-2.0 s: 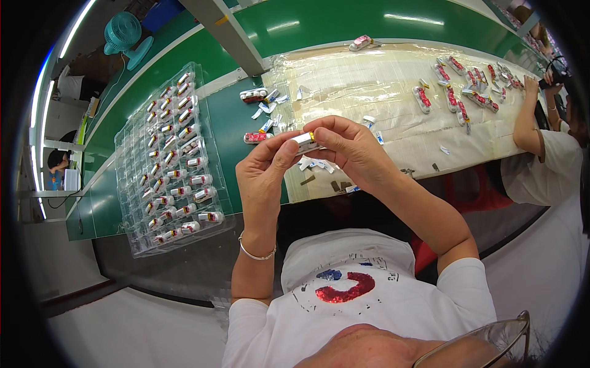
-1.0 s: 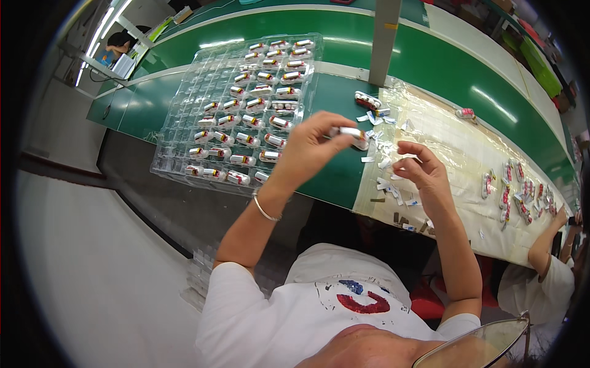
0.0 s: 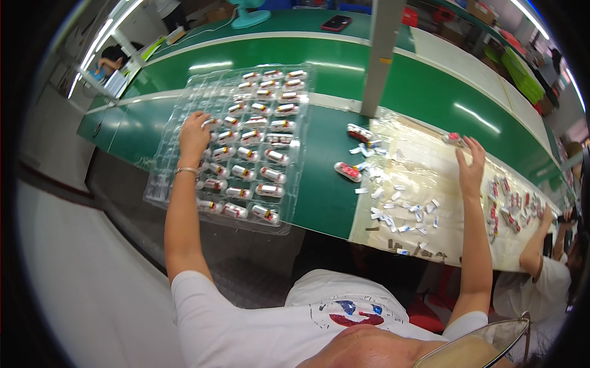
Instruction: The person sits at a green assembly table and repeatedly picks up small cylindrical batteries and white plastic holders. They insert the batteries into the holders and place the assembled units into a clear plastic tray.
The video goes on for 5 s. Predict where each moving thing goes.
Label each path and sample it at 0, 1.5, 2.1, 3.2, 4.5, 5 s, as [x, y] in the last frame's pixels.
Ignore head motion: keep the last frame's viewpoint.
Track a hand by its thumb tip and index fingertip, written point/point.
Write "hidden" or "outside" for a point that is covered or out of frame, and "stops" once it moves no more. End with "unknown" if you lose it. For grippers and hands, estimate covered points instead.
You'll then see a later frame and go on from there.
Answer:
white holder with red board and silver battery: [209, 122] [246, 131] stops
white holder with red board and silver battery: [454, 139] [394, 199] [390, 212] [387, 213] [386, 201] [394, 213]
left hand: [205, 124]/[207, 116] [402, 199]/[405, 196] [400, 201]/[401, 205] [397, 200]/[398, 204] [389, 196]/[392, 198] [396, 206]/[400, 196]
right hand: [457, 152]/[463, 138] [418, 195]/[415, 191] [412, 209]/[414, 205] [412, 208]/[415, 208] [426, 200]/[422, 200] [423, 204]/[413, 192]

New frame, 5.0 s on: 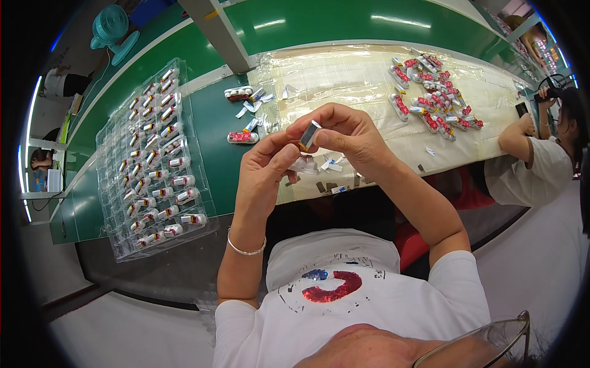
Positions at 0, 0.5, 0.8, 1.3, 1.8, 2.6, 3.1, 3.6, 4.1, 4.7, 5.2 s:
white holder with red board and silver battery: [303, 156] [283, 143] [282, 146] [281, 147] [279, 154] [296, 151] [291, 150] [287, 145] [285, 146] [280, 152] [147, 170]
left hand: [292, 150]/[298, 135] [289, 152]/[279, 129] [289, 153]/[281, 131] [287, 157]/[277, 130] [285, 162]/[275, 134] [283, 169]/[277, 149] [290, 165]/[282, 144] [270, 149]/[276, 136] [264, 147]/[274, 136] [278, 162]/[276, 144] [157, 169]/[154, 160]
right hand: [315, 135]/[302, 125] [311, 144]/[303, 127] [305, 150]/[294, 129] [304, 155]/[291, 137] [300, 156]/[289, 143] [300, 165]/[293, 132] [301, 160]/[295, 134] [298, 142]/[289, 131] [294, 145]/[288, 135] [290, 148]/[283, 139] [265, 107]/[260, 92]

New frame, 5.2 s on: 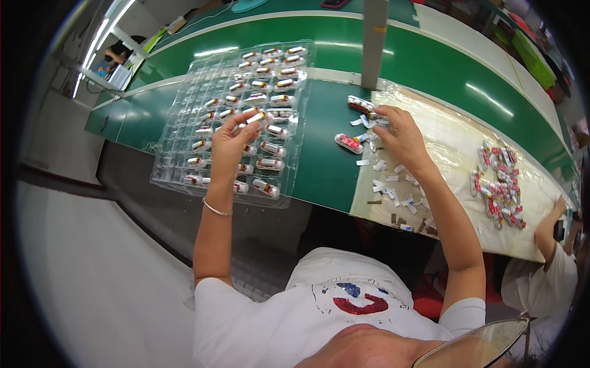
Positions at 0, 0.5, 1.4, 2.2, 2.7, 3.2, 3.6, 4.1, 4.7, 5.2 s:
white holder with red board and silver battery: [255, 121] [203, 96] [231, 90] stops
white holder with red board and silver battery: [360, 104] [372, 121] [392, 159] [396, 176] [389, 178] [388, 181] [390, 178] [382, 175] [398, 166] [396, 162]
left hand: [255, 125]/[253, 115] [203, 99]/[201, 93] [380, 158]/[388, 127] [394, 173]/[401, 169] [393, 167]/[395, 171] [394, 169]/[395, 171] [393, 165]/[395, 168] [386, 159]/[395, 161] [392, 173]/[391, 152] [389, 169]/[398, 153]
right hand: [377, 129]/[378, 114] [394, 130]/[392, 124] [411, 165]/[405, 153] [409, 179]/[410, 168] [407, 177]/[409, 170] [407, 181]/[409, 176] [407, 174]/[410, 171] [423, 168]/[417, 161] [421, 163]/[417, 154] [414, 169]/[409, 158]

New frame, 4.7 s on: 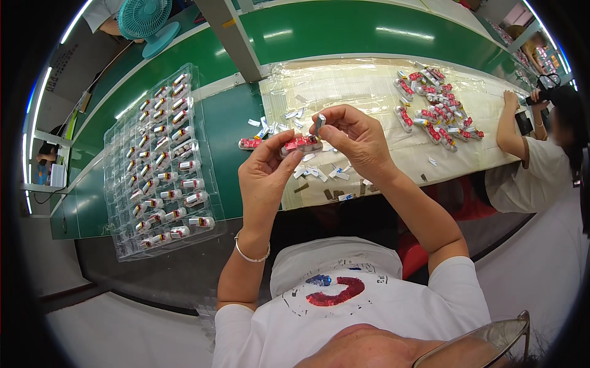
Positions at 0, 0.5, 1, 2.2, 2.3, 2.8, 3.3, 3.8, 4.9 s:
left hand: [299, 154]/[292, 133] [294, 151]/[292, 133] [295, 151]/[287, 134] [298, 152]/[290, 131] [298, 153]/[290, 131] [302, 154]/[291, 133] [301, 153]/[291, 131] [283, 155]/[278, 137] [290, 162]/[288, 144]
right hand: [322, 130]/[316, 123] [316, 141]/[308, 132] [311, 145]/[307, 131] [315, 149]/[304, 131] [315, 149]/[304, 131] [314, 151]/[304, 134] [313, 150]/[303, 134] [305, 161]/[298, 130] [306, 159]/[302, 134]

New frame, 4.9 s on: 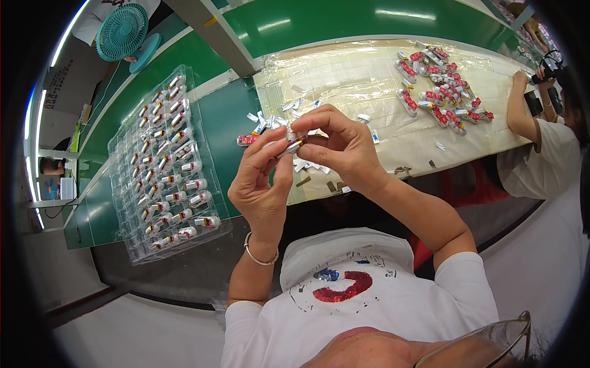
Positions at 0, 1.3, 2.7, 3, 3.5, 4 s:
white holder with red board and silver battery: [291, 143] [160, 155] hidden hidden hidden [131, 147]
white holder with red board and silver battery: [407, 71] [407, 71] [407, 71] [406, 70] [331, 100] [301, 160]
left hand: [287, 157]/[282, 140] [168, 153]/[163, 146] [128, 147]/[126, 141] [142, 123]/[144, 114] [311, 116]/[316, 109] [299, 135]/[308, 138]
right hand: [302, 154]/[296, 127] [264, 148]/[255, 134] [414, 95]/[411, 90] [413, 77]/[417, 68] [337, 108]/[341, 99] [316, 131]/[309, 123]

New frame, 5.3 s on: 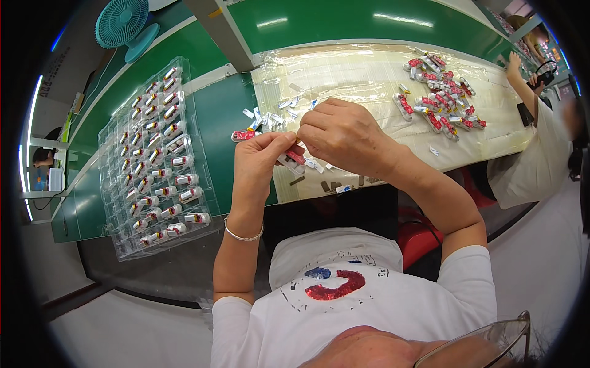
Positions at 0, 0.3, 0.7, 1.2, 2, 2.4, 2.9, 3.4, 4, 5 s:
white holder with red board and silver battery: [293, 158] [290, 158] [281, 154] [291, 136] [282, 140] [283, 144] [282, 147] [284, 148] [301, 143] [292, 129]
left hand: [290, 134]/[298, 139] [286, 135]/[293, 140] [269, 132]/[281, 132] [286, 131]/[291, 111] [290, 148]/[280, 128] [291, 150]/[282, 130] [290, 154]/[281, 133] [292, 156]/[286, 134] [292, 152]/[288, 133] [272, 130]/[279, 119]
right hand: [310, 141]/[312, 137] [306, 132]/[309, 128] [324, 111]/[319, 108] [309, 109]/[299, 99] [308, 142]/[299, 125] [309, 148]/[294, 130] [307, 150]/[291, 133] [310, 152]/[294, 135] [308, 160]/[302, 124] [305, 130]/[295, 118]

